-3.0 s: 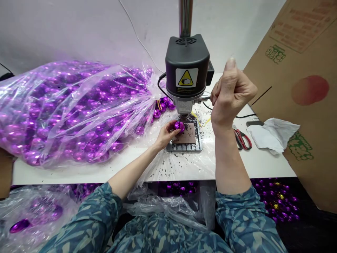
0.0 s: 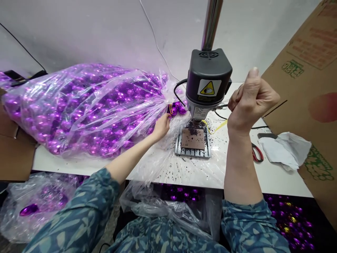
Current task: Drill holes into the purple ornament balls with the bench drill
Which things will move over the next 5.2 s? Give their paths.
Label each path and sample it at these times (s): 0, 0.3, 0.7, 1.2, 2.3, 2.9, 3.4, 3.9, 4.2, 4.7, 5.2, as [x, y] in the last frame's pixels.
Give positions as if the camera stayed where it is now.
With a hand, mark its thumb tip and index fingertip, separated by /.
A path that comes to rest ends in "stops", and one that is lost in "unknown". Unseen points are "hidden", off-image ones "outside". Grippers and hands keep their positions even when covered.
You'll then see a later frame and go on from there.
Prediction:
purple ornament ball: hidden hidden [169, 115] [189, 139] [196, 136] [196, 136] [195, 137] hidden hidden hidden hidden
purple ornament ball: hidden hidden hidden [178, 113] [178, 113] [178, 113] [178, 113] [178, 113] [176, 111] [181, 126] [191, 137]
bench drill feed lever: [225, 105] [226, 106] [226, 107] [228, 109] [226, 112] [222, 114] [226, 110] [226, 107] [226, 106] [229, 108] [231, 112]
left hand: [171, 121]/[173, 120] [172, 116]/[173, 113] [172, 118]/[171, 111] [188, 137]/[181, 133] [197, 141]/[192, 131] stops
right hand: [256, 67]/[236, 103] [256, 69]/[236, 104] [259, 68]/[236, 106] [261, 74]/[235, 107] [253, 99]/[231, 123] [240, 119]/[226, 134] [253, 83]/[232, 112] [257, 68]/[236, 105] [254, 72]/[236, 107] [257, 78]/[234, 110] [260, 84]/[234, 108]

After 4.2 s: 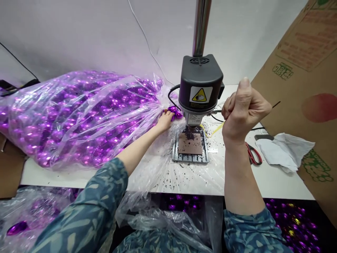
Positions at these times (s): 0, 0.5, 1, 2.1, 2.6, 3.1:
purple ornament ball: [171, 116] [176, 131] [187, 142] [193, 142] stops
bench drill feed lever: [219, 111] [221, 113] [224, 118] [223, 118] [218, 118] [218, 120]
left hand: [172, 124]/[176, 118] [175, 128]/[171, 126] [186, 143]/[178, 136] [193, 148]/[187, 135] stops
right hand: [244, 77]/[229, 112] [247, 84]/[227, 115] [251, 90]/[227, 113] [244, 105]/[225, 126] [235, 120]/[223, 137] [229, 125]/[220, 140]

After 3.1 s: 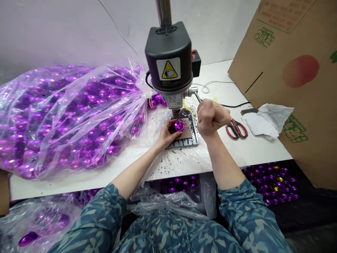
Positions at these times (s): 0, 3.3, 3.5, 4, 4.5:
large clear bag of purple ornaments: [73, 119] [43, 115] [47, 121] [39, 126] [47, 131]
bench drill feed lever: [197, 97] [191, 85] [191, 84] [191, 88] [192, 93]
left hand: [184, 132]/[177, 121] [55, 139]/[61, 144] [84, 154]/[80, 153] [125, 130]/[130, 131] [119, 145]/[118, 144]
right hand: [207, 99]/[204, 118] [209, 35]/[220, 82] [204, 36]/[215, 83] [211, 41]/[210, 83] [215, 46]/[202, 92]

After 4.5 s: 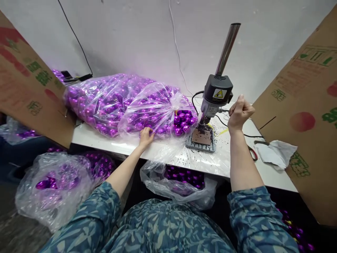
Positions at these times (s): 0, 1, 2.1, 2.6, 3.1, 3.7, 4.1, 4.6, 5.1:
purple ornament ball: hidden [187, 130] [195, 132] [199, 132] [201, 133] stops
large clear bag of purple ornaments: [129, 107] [152, 103] stops
left hand: [153, 134]/[153, 133] [185, 124]/[190, 125] [197, 130]/[193, 127] [200, 132]/[196, 129] [203, 137]/[200, 131] stops
right hand: [244, 93]/[231, 112] [241, 96]/[232, 115] [242, 98]/[233, 116] [244, 98]/[234, 116] [243, 98]/[234, 116] [241, 88]/[237, 104] [242, 99]/[233, 118] [237, 112]/[232, 127] [237, 111]/[230, 125]

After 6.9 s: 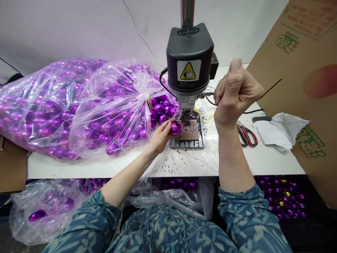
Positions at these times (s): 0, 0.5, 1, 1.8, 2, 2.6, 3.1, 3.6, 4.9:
purple ornament ball: [176, 128] [181, 124] [186, 126] [187, 127] [187, 127] [187, 127] [187, 126] [186, 183] hidden
purple ornament ball: hidden [163, 118] [163, 118] [163, 118] [163, 118] [163, 118] [163, 118] [163, 118] [181, 126]
left hand: [172, 122]/[176, 120] [182, 125]/[178, 118] [188, 131]/[184, 121] [190, 133]/[184, 122] [190, 133]/[184, 122] [190, 133]/[184, 122] [190, 133]/[184, 122] [184, 202]/[193, 192] [183, 129]/[178, 122]
right hand: [241, 61]/[222, 97] [240, 65]/[221, 100] [235, 67]/[221, 102] [236, 42]/[224, 85] [233, 62]/[220, 101] [228, 96]/[218, 119] [233, 79]/[219, 110] [240, 48]/[223, 87] [239, 55]/[221, 93]

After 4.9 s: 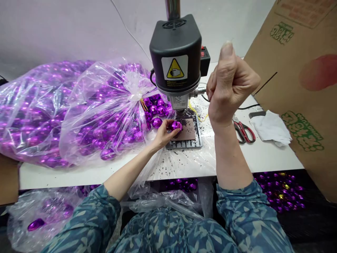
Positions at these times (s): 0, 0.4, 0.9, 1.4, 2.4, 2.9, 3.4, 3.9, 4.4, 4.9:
purple ornament ball: [176, 126] [180, 127] [182, 126] [182, 126] [179, 133] hidden hidden hidden hidden hidden
purple ornament ball: [156, 122] [156, 122] [156, 122] [156, 122] [156, 122] [155, 121] [165, 125] [175, 124] [181, 126] [182, 126]
left hand: [179, 129]/[174, 122] [183, 132]/[179, 121] [187, 131]/[181, 121] [187, 132]/[180, 122] [184, 137]/[177, 128] [161, 132]/[165, 127] [164, 122]/[164, 117] [177, 126]/[173, 119] [185, 132]/[179, 121] [185, 132]/[180, 122]
right hand: [228, 47]/[213, 91] [230, 48]/[214, 92] [225, 52]/[212, 96] [225, 80]/[215, 111] [225, 37]/[211, 88] [237, 43]/[215, 89] [229, 48]/[215, 92] [233, 54]/[214, 93] [235, 58]/[214, 97] [224, 74]/[213, 107]

